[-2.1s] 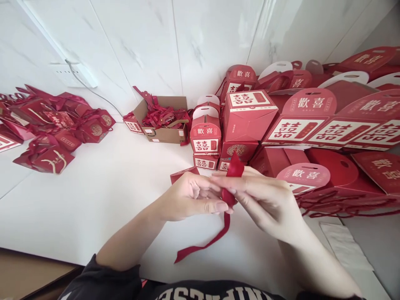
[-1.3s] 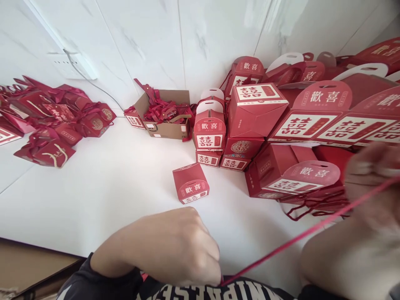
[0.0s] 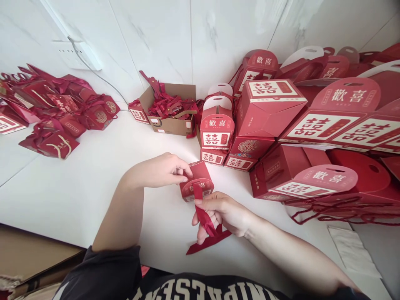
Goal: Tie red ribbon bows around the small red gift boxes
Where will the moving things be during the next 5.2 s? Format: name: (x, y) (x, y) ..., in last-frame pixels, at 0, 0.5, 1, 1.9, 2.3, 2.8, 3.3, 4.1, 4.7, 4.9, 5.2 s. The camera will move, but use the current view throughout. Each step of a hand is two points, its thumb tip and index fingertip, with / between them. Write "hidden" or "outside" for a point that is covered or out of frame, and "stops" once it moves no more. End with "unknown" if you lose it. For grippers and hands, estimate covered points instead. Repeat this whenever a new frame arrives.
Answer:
red satin ribbon: (207, 224) (208, 220) (207, 217) (216, 196) (215, 195) (215, 193) (215, 193) (202, 174) (202, 175) (198, 177) (195, 175)
left hand: (184, 178)/(193, 182) (189, 179)/(195, 186) (199, 176)/(192, 187) (188, 165)/(189, 160) (185, 159)/(188, 157) (185, 161)/(188, 161) (187, 154)/(181, 165) (138, 145)/(133, 150) (187, 175)/(183, 169) (181, 181)/(179, 175) (186, 181)/(183, 183)
right hand: (194, 198)/(194, 224) (196, 193)/(192, 215) (195, 190)/(190, 211) (201, 155)/(197, 166) (196, 161)/(195, 172) (195, 161)/(192, 170) (194, 163)/(192, 172) (214, 161)/(216, 169) (209, 179)/(211, 184) (212, 176)/(215, 181) (207, 177)/(210, 184)

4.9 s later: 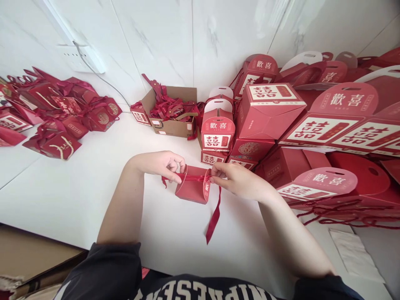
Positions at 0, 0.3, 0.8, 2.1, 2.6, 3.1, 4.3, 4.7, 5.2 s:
red satin ribbon: (199, 178) (196, 176) (194, 177) (201, 167) (209, 153) (206, 158) (209, 165) (216, 157) (221, 152)
small red gift box: (194, 184) (195, 186) (200, 185) (197, 193) (197, 185) (197, 185) (197, 185) (201, 189) (205, 187)
left hand: (183, 183)/(180, 176) (187, 183)/(184, 185) (174, 183)/(171, 183) (198, 150)/(209, 124) (211, 140)/(210, 129) (216, 139)/(215, 138) (212, 150)/(208, 147) (193, 191)/(210, 172) (204, 193)/(212, 176)
right hand: (213, 178)/(216, 182) (208, 178)/(211, 185) (212, 173)/(215, 182) (240, 126)/(236, 137) (226, 125)/(221, 132) (221, 129)/(216, 138) (216, 134)/(213, 143) (230, 135)/(228, 149) (239, 131)/(237, 145)

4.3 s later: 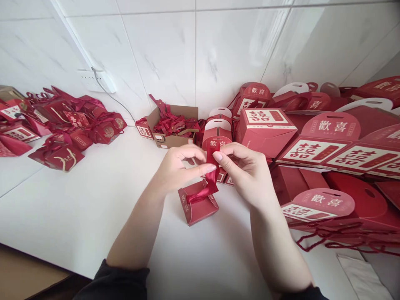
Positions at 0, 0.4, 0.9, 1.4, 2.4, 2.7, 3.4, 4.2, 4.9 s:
red satin ribbon: (209, 183) (216, 178) (221, 174) (225, 173) (230, 168) (213, 171) (210, 174) (224, 176) (208, 197)
small red gift box: (199, 204) (201, 207) (205, 205) (206, 206) (205, 206) (208, 210) (210, 217) stops
left hand: (213, 169)/(209, 165) (193, 209)/(210, 189) (204, 211)/(213, 193) (204, 212)/(212, 191) (206, 205)/(209, 199) (209, 210)/(214, 206) (207, 223)/(219, 212) (211, 216)/(215, 213) (210, 218)/(211, 216)
right hand: (216, 155)/(214, 163) (229, 158)/(228, 171) (237, 156)/(235, 168) (245, 153)/(242, 165) (254, 136)/(252, 150) (222, 139)/(224, 156) (228, 139)/(225, 150) (244, 145)/(241, 162) (221, 184)/(216, 189)

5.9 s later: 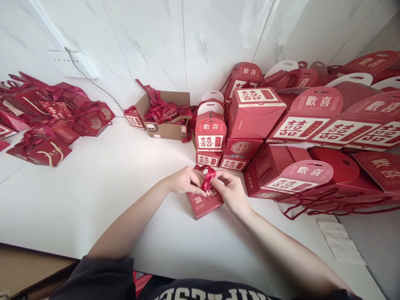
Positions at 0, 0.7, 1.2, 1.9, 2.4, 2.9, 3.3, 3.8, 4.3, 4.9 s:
red satin ribbon: (207, 181) (214, 181) (199, 191) (204, 188) (201, 188) (195, 189) (190, 191) (207, 193) (206, 198) (205, 190)
small red gift box: (205, 197) (203, 197) (204, 193) (206, 193) (199, 194) (194, 196) (193, 195) (201, 195) (202, 188) (203, 186)
left hand: (207, 198)/(209, 196) (207, 187)/(208, 194) (207, 189)/(196, 195) (205, 197)/(188, 195) (202, 194)/(195, 199) (194, 194)/(192, 195) (192, 190)/(196, 191) (195, 183)/(197, 190) (199, 182)/(200, 185) (197, 181)/(198, 185)
right hand: (209, 178)/(209, 181) (228, 180)/(230, 180) (167, 215)/(163, 218) (161, 234)/(160, 229) (206, 180)/(208, 189) (203, 188)/(208, 189) (202, 199)/(203, 205) (207, 178)/(200, 181) (205, 182)/(201, 183) (211, 180)/(205, 177)

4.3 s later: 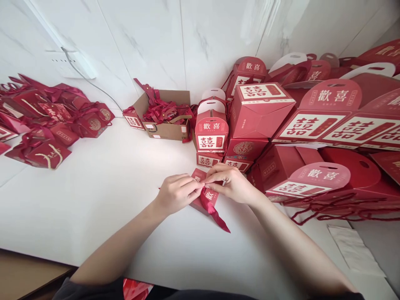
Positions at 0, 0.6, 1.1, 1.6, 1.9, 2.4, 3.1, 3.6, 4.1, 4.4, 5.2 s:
red satin ribbon: (207, 203) (206, 194) (206, 195) (201, 187) (205, 184) (212, 184) (208, 182) (205, 183) (200, 182) (198, 186) (202, 191)
left hand: (199, 185)/(200, 189) (198, 184)/(198, 189) (197, 183)/(199, 188) (197, 184)/(199, 188) (198, 184)/(198, 188) (196, 186)/(202, 189) (196, 187)/(202, 188) (197, 187)/(200, 180) (191, 185)/(188, 182) (187, 195)/(177, 195) (191, 185)/(181, 195)
right hand: (206, 185)/(202, 186) (213, 183)/(206, 180) (210, 184)/(203, 177) (212, 180)/(207, 175) (224, 171)/(214, 169) (221, 176)/(213, 179) (214, 181)/(217, 181) (212, 177)/(210, 175) (219, 175)/(219, 173) (213, 177)/(218, 178) (213, 188)/(220, 197)

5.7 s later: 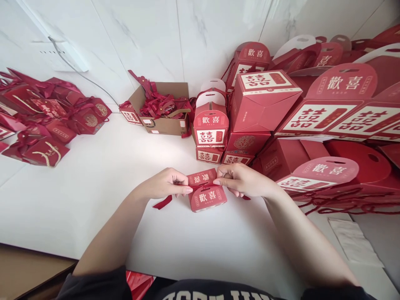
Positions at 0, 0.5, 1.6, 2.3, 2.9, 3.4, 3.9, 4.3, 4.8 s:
red satin ribbon: (203, 187) (203, 185) (198, 187) (199, 187) (198, 188) (200, 183) (199, 183) (194, 188) (199, 183)
left hand: (194, 190)/(183, 196) (194, 189)/(183, 195) (193, 187)/(177, 193) (181, 200)/(178, 202) (197, 195)/(194, 197) (199, 183)/(200, 181) (203, 192)/(203, 182) (203, 186)/(202, 187) (201, 181)/(194, 181)
right hand: (214, 181)/(224, 186) (213, 181)/(225, 184) (210, 184)/(223, 182) (218, 180)/(228, 185) (215, 179)/(226, 183) (215, 176)/(228, 186) (208, 188)/(199, 187) (208, 191)/(197, 186) (207, 178)/(206, 180)

